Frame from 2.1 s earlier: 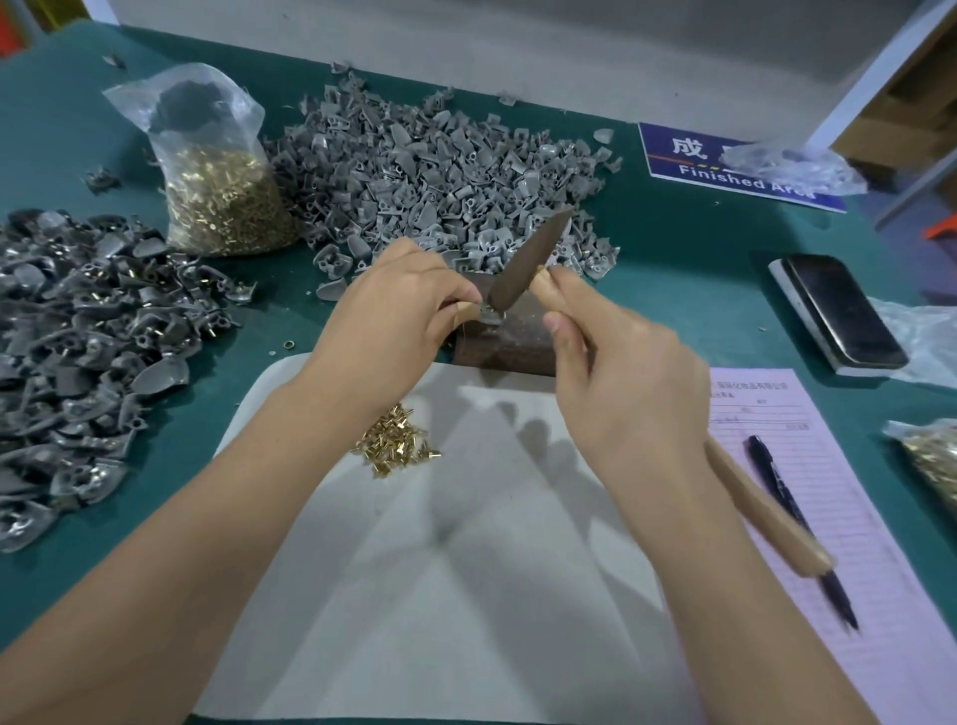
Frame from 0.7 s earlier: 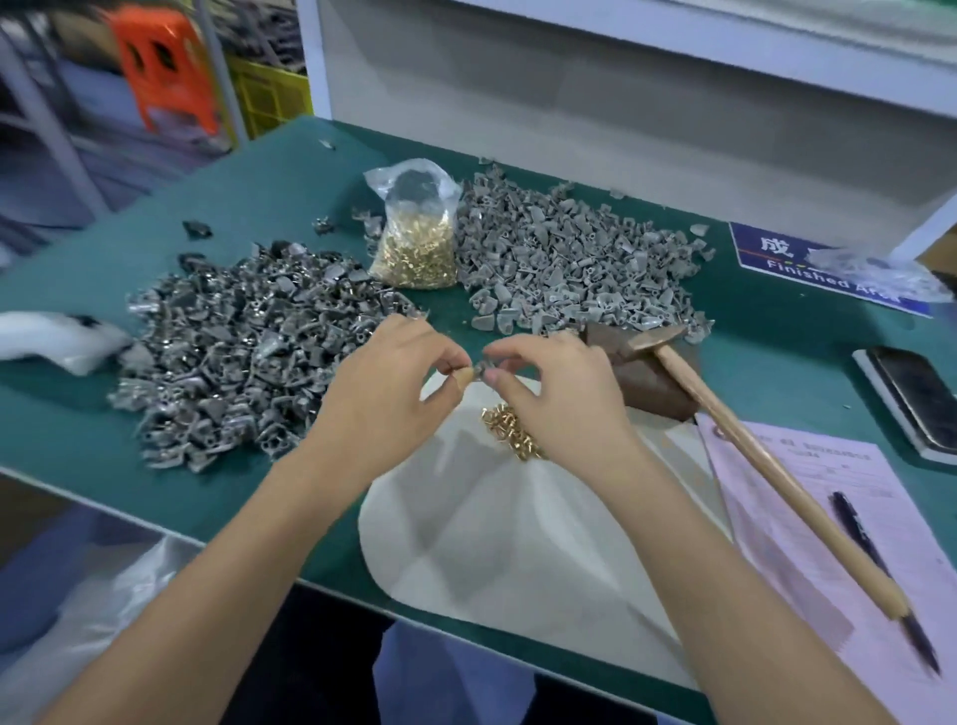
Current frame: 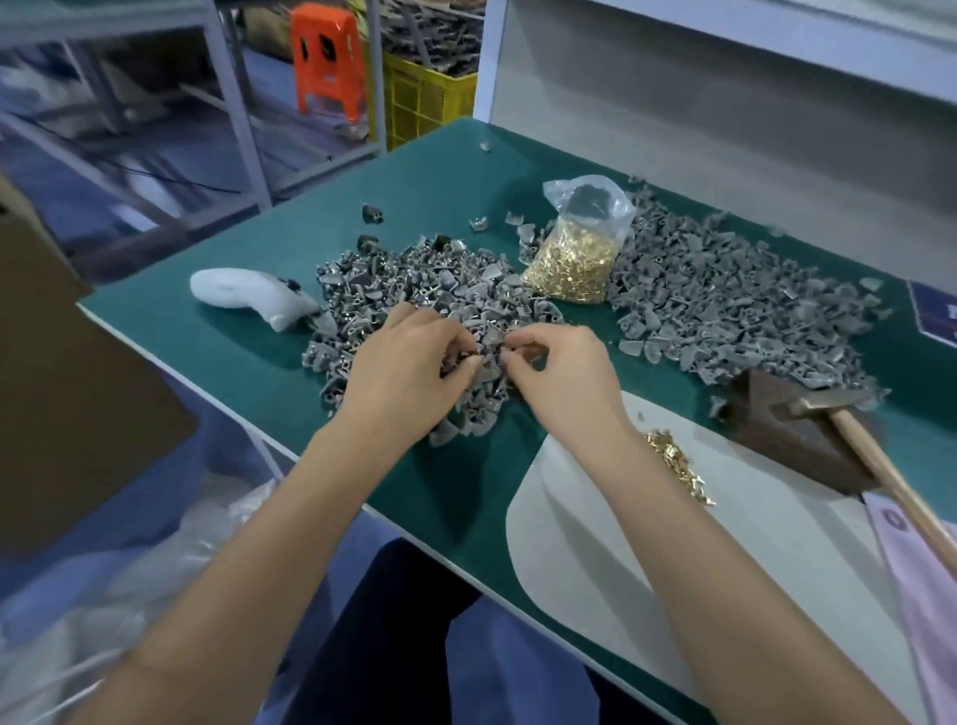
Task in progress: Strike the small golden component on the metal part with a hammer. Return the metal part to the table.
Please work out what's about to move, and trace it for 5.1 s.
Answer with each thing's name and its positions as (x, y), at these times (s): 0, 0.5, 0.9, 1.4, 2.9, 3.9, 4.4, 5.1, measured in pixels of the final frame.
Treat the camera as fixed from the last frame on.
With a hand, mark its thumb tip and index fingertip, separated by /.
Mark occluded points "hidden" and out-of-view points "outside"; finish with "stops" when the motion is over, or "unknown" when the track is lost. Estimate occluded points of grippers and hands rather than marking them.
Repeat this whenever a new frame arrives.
small gray metal part: hidden hidden hidden hidden (726, 345) (769, 382) (784, 398) (784, 415)
left hand: (476, 353)/(467, 343) (681, 396)/(685, 387) (720, 408)/(727, 395) (719, 409)/(725, 403) (737, 350)/(746, 334) (775, 393)/(774, 370) (770, 401)/(774, 390) (765, 410)/(771, 405)
right hand: (507, 348)/(499, 339) (804, 386)/(795, 389) (772, 409)/(764, 412) (772, 407)/(764, 410) (699, 490)/(695, 480) (728, 500)/(746, 508) (794, 436)/(778, 437) (805, 404)/(807, 397)

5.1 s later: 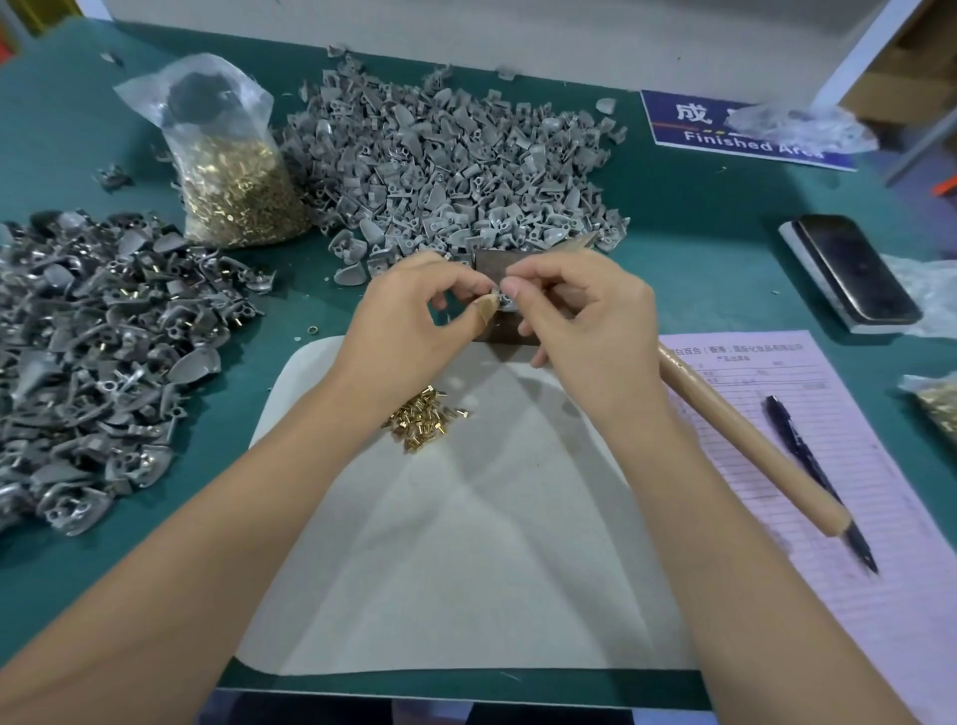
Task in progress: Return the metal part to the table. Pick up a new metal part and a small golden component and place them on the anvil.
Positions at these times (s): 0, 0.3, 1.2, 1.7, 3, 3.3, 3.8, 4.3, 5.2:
right hand: (515, 282)/(511, 274) (522, 282)/(510, 277) (509, 279)/(503, 292) (511, 286)/(508, 299) (511, 284)/(509, 301) (516, 280)/(514, 295) (512, 275)/(508, 289) (514, 279)/(510, 288) (578, 292)/(598, 290)

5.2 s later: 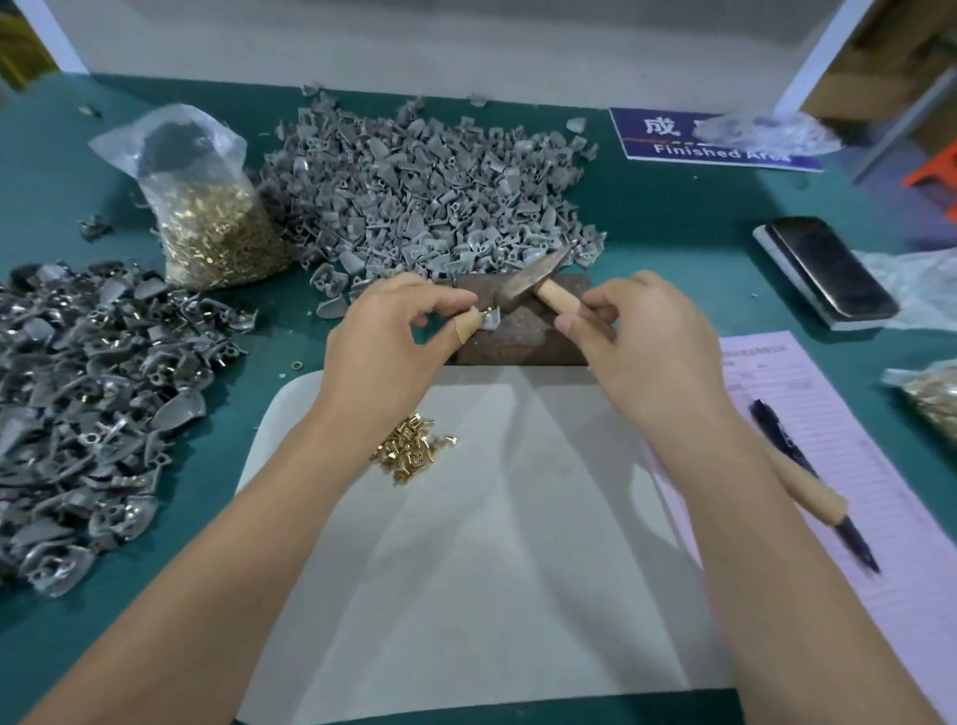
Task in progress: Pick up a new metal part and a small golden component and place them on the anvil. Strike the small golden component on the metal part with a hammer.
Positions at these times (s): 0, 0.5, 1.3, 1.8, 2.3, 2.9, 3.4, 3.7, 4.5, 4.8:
hammer with wooden handle: (658, 377) (660, 351) (633, 352) (637, 360) (642, 367) (684, 384) (655, 380) stops
small gray metal part: (490, 318) (487, 311) (487, 311) (488, 310) (485, 313) (465, 299) (328, 348) (95, 430) hidden hidden
left hand: (476, 312)/(477, 298) (478, 303)/(476, 298) (479, 304)/(476, 304) (476, 304)/(475, 300) (478, 306)/(475, 300) (448, 295)/(455, 301) (304, 353)/(309, 350) (68, 454)/(64, 443) (236, 413)/(246, 404) (359, 379)/(374, 379)
right hand: (558, 311)/(579, 307) (576, 275)/(575, 245) (564, 268)/(556, 248) (544, 282)/(534, 264) (543, 285)/(536, 269) (580, 316)/(555, 278) (338, 359)/(338, 334) (107, 422)/(92, 411) (354, 349)/(341, 365) (446, 424)/(431, 421)

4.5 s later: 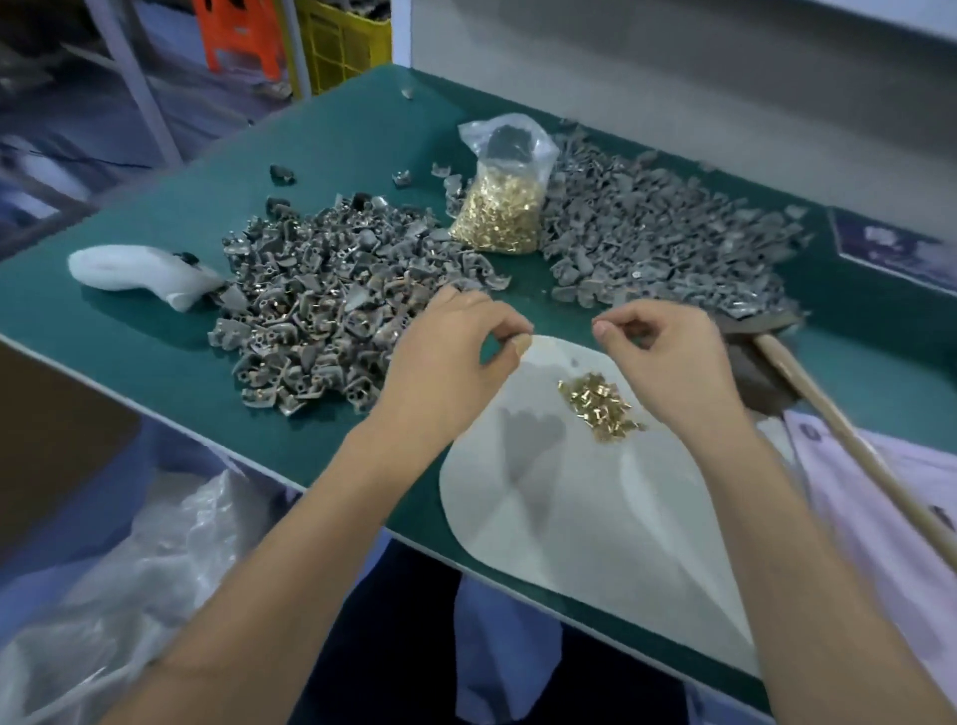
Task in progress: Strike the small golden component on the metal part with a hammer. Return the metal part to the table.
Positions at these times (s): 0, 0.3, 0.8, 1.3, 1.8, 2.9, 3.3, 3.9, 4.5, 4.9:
small gray metal part: hidden hidden hidden hidden (704, 304) (725, 324) (712, 348) stops
left hand: (516, 338)/(522, 335) (595, 349)/(606, 354) (642, 301)/(647, 269) (645, 293)/(661, 275) (693, 313)/(707, 290) (717, 317)/(721, 310) (702, 336)/(701, 333) stops
right hand: (601, 326)/(594, 333) (642, 412)/(630, 404) (640, 422)/(628, 414) (642, 412)/(627, 405) (722, 353)/(714, 335) (757, 336)/(755, 326) (733, 342)/(728, 342) (718, 336)/(709, 339) (723, 343)/(714, 350) (724, 345)/(711, 353)

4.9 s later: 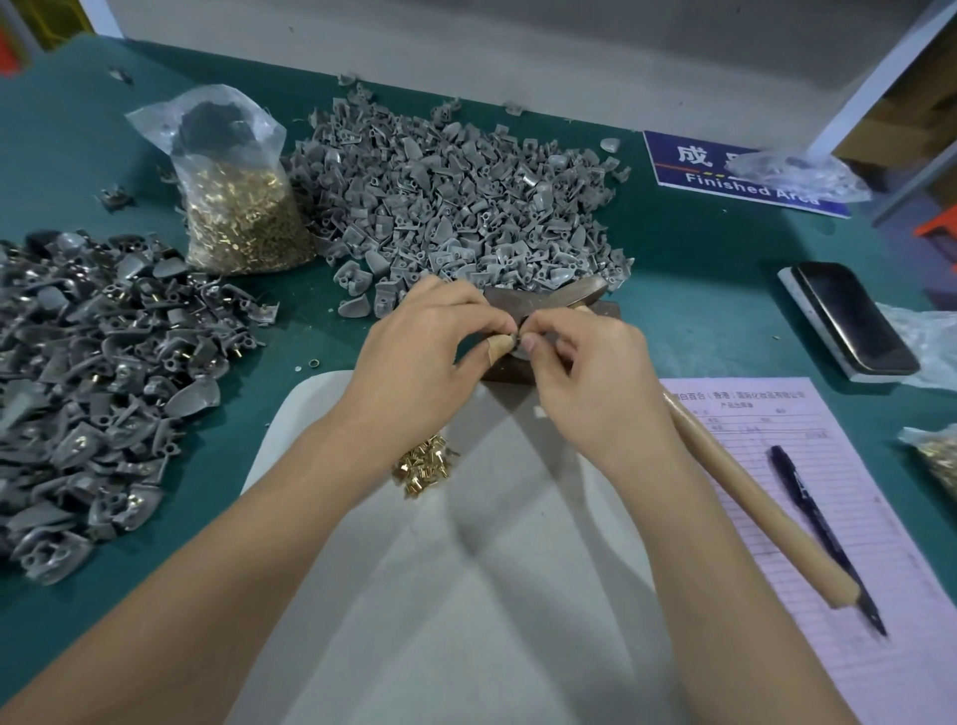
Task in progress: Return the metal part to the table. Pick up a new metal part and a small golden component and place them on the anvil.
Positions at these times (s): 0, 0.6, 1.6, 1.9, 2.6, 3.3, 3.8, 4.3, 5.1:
hammer with wooden handle: (686, 428) (686, 428) (686, 428) (686, 428) (685, 420) (699, 381) (697, 403) stops
right hand: (534, 336)/(522, 349) (537, 340)/(524, 355) (538, 342)/(532, 365) (539, 336)/(531, 365) (596, 316)/(608, 294) (615, 277)/(608, 275) (587, 300)/(574, 290) (591, 300)/(574, 283) (610, 297)/(596, 272)

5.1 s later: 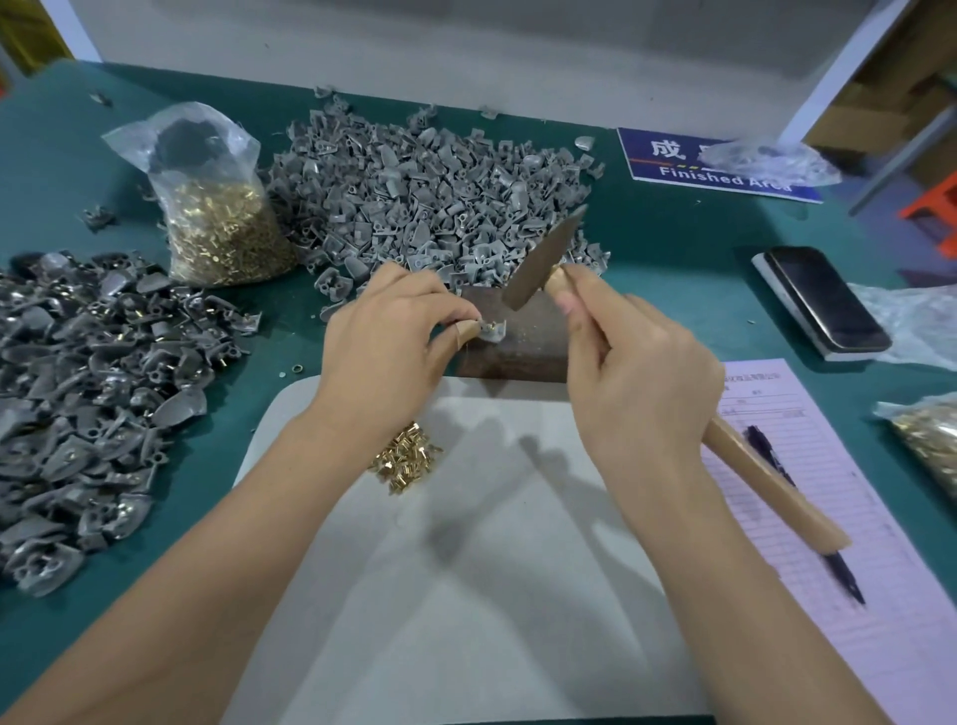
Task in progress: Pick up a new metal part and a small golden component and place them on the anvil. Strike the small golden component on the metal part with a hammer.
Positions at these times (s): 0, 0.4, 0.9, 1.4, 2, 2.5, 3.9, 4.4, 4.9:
hammer with wooden handle: (658, 381) (663, 388) (654, 386) (654, 383) (670, 391) (655, 398) (641, 391) stops
small gray metal part: (492, 330) (489, 332) (487, 332) (485, 330) (484, 325) (483, 324) (105, 419) hidden hidden
left hand: (479, 319)/(478, 323) (478, 319)/(472, 322) (473, 318)/(471, 319) (471, 317)/(469, 318) (464, 319)/(465, 322) (468, 322)/(467, 331) (51, 425)/(39, 395) (347, 430)/(357, 410) (346, 333)/(358, 325)
right hand: (576, 288)/(564, 265) (567, 297)/(552, 275) (563, 300)/(547, 274) (560, 300)/(547, 274) (589, 320)/(590, 287) (567, 317)/(557, 325) (130, 398)/(113, 401) (441, 420)/(426, 417) (441, 448)/(431, 443)

